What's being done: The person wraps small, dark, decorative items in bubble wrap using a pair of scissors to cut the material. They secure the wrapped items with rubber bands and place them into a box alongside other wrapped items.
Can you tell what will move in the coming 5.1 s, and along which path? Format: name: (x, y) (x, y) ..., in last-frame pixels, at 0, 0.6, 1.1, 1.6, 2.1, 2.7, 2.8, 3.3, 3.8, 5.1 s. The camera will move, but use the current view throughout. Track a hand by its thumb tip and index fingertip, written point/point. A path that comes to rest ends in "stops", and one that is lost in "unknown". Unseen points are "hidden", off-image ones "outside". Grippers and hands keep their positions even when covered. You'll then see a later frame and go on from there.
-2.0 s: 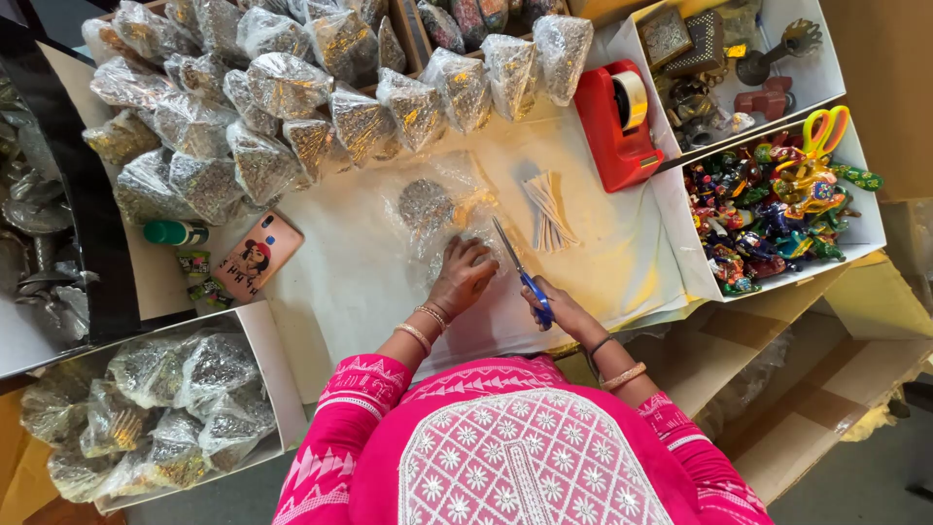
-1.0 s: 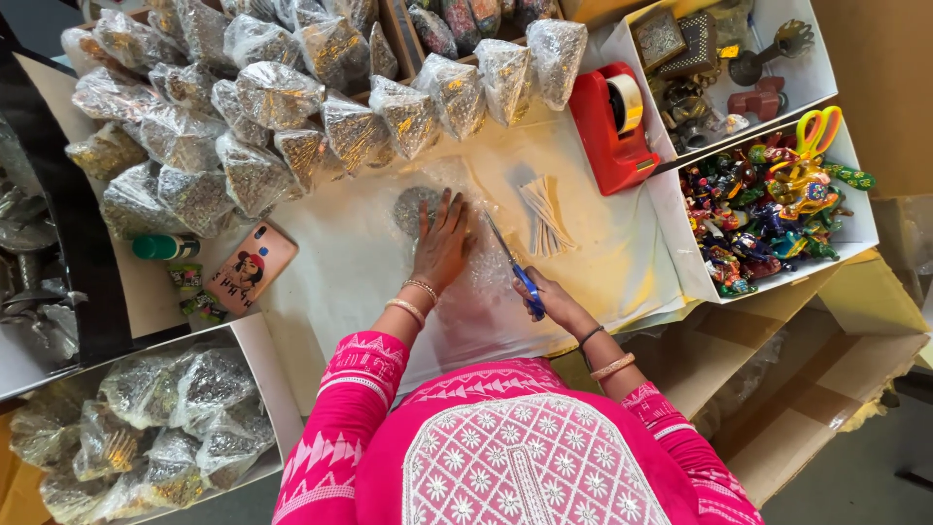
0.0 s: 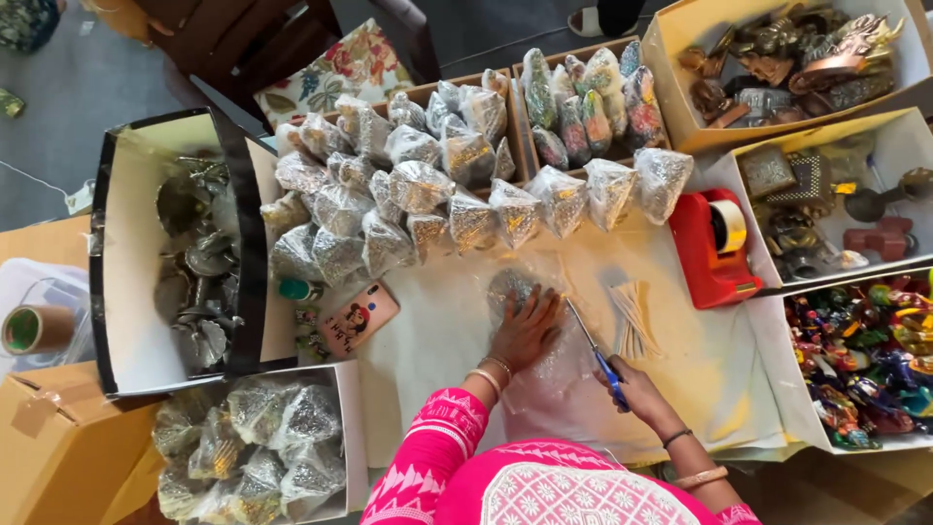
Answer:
blue-handled scissors: (599, 357) (603, 360) (601, 371) (597, 362) (593, 357) (588, 352) (589, 353) (602, 377) (602, 373) (587, 355)
right hand: (597, 373)/(604, 378) (600, 376)/(611, 384) (603, 388)/(611, 398) (596, 381)/(606, 388) (589, 375)/(600, 381) (585, 368)/(597, 376) (586, 371)/(597, 376) (601, 390)/(609, 401) (601, 386)/(608, 397) (585, 371)/(591, 376)

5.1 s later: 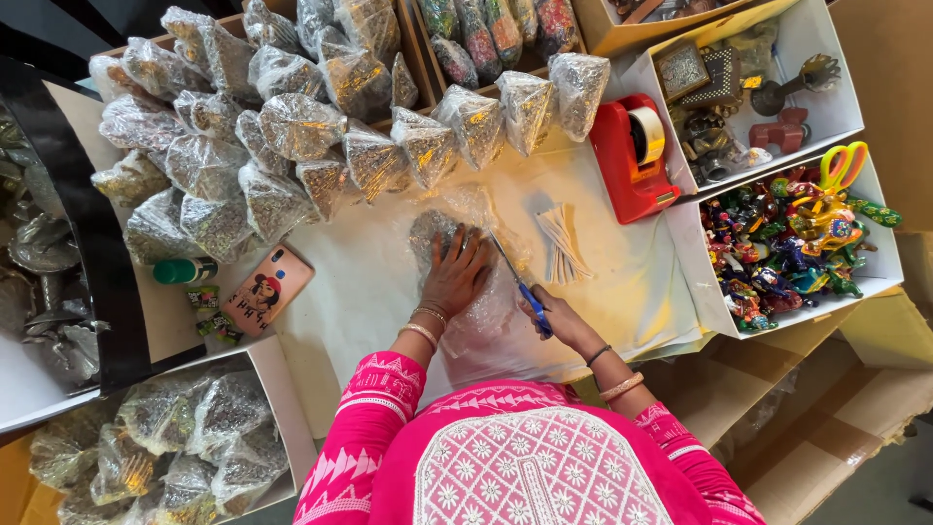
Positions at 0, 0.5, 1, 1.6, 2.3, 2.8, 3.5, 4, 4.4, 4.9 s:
blue-handled scissors: (522, 287) (519, 285) (513, 273) (507, 262) (504, 245) (501, 234) (599, 230) (609, 230) stops
small bubble wrap strip: hidden hidden hidden hidden hidden hidden (538, 202) (527, 202) (549, 280) (742, 368)
left hand: (487, 271)/(485, 241) (487, 271)/(486, 242) (487, 271)/(484, 242) (487, 271)/(484, 242) (488, 270)/(484, 241) (489, 269)/(485, 241) (469, 264)/(462, 238) (434, 286)/(437, 273) (417, 287)/(414, 278) (445, 268)/(437, 244)
right hand: (521, 304)/(527, 307) (519, 306)/(526, 309) (509, 290)/(516, 293) (501, 276)/(514, 283) (498, 262)/(513, 265) (496, 251)/(510, 254) (607, 267)/(613, 239) (535, 220)/(532, 221) (585, 267)/(588, 266) (765, 387)/(763, 374)

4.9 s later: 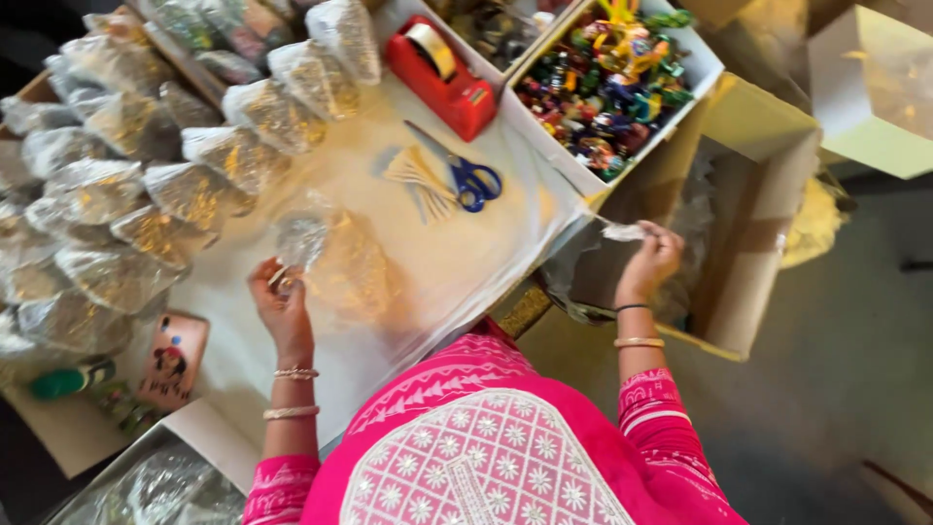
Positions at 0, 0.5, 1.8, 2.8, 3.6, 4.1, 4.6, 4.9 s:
bubble wrap sheet: (347, 262) (345, 263) (356, 326) (320, 283) (325, 301) (317, 280) (313, 272) (311, 269)
small dark round metal ornament: (300, 238) (300, 238) (300, 238) (300, 238) (302, 251) (348, 192) (309, 260) (312, 262)
left hand: (299, 278)/(276, 260) (319, 287)/(285, 251) (344, 310)/(312, 275) (289, 310)/(239, 289) (279, 362)/(264, 329) (244, 328)/(224, 291) (232, 311)/(215, 272) (243, 303)/(224, 269)
right hand: (650, 236)/(642, 226) (668, 252)/(673, 247) (355, 280)/(358, 271) (349, 239)/(339, 242) (317, 254)/(303, 244) (365, 214)/(366, 198) (329, 274)/(317, 263) (333, 276)/(321, 264)

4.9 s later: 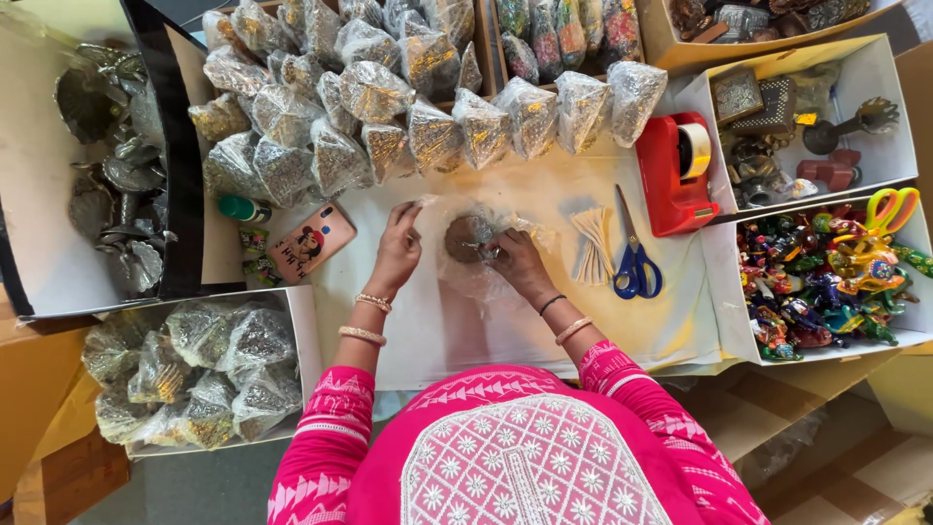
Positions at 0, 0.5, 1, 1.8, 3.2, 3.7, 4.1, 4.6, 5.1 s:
left hand: (414, 238)/(423, 205) (422, 242)/(428, 202) (407, 245)/(416, 203) (411, 243)/(417, 203) (485, 300)/(496, 251) (456, 265)/(440, 247) (457, 248)/(448, 248) (458, 252)/(467, 244) (462, 246)/(469, 241)
right hand: (489, 264)/(490, 249) (487, 259)/(495, 232) (494, 249)/(503, 227) (492, 250)/(486, 244) (486, 246)/(497, 243) (486, 243)/(506, 208) (490, 247)/(476, 232) (487, 249)/(478, 235) (475, 275)/(485, 241)

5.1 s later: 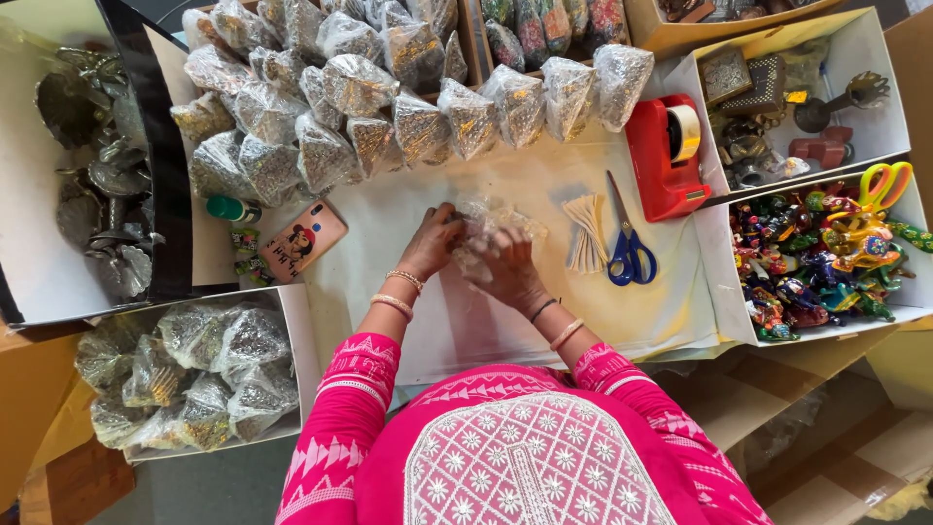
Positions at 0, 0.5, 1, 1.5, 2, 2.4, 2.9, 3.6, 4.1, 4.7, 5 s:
bubble wrap sheet: (488, 239) (491, 226) (476, 228) (482, 234) (483, 236) (481, 235) (483, 237) (493, 235) (487, 237) (506, 234) (506, 232)
left hand: (454, 241)/(461, 236) (458, 242)/(462, 237) (461, 246)/(466, 233) (464, 247)/(476, 223) (464, 246)/(464, 217) (465, 247)/(461, 206) (465, 246)/(463, 215) (466, 245)/(478, 217) (467, 245)/(466, 213) (466, 244)/(477, 221) (467, 239)/(477, 222)
right hand: (467, 269)/(476, 234) (473, 247)/(472, 240) (477, 235)/(486, 229) (479, 205)/(474, 184) (492, 219)/(491, 221) (481, 221)/(471, 211) (492, 220)/(483, 193) (486, 201)/(479, 196) (485, 228)/(485, 215) (492, 260)/(479, 232) (483, 254)/(478, 233)

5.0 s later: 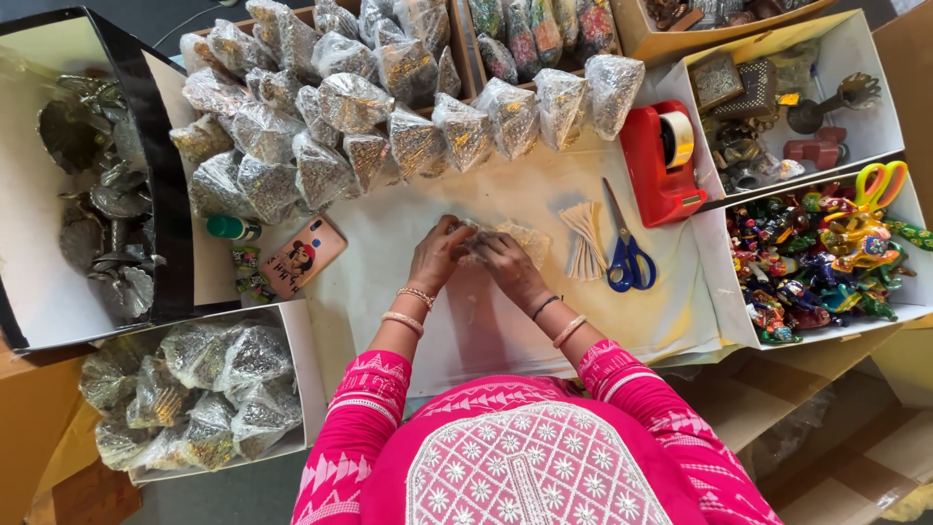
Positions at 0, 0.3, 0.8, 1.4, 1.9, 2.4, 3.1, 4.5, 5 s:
bubble wrap sheet: (501, 241) (490, 240) (488, 240) (488, 241) (495, 238) (492, 237) (499, 240) (479, 234) (473, 228)
right hand: (479, 263)/(473, 242) (482, 239)/(483, 233) (482, 232)/(489, 221) (495, 231)/(490, 225) (484, 254)/(478, 240) (481, 239)/(490, 218) (520, 224)/(521, 198) (481, 233)/(483, 224) (485, 234)/(486, 222)

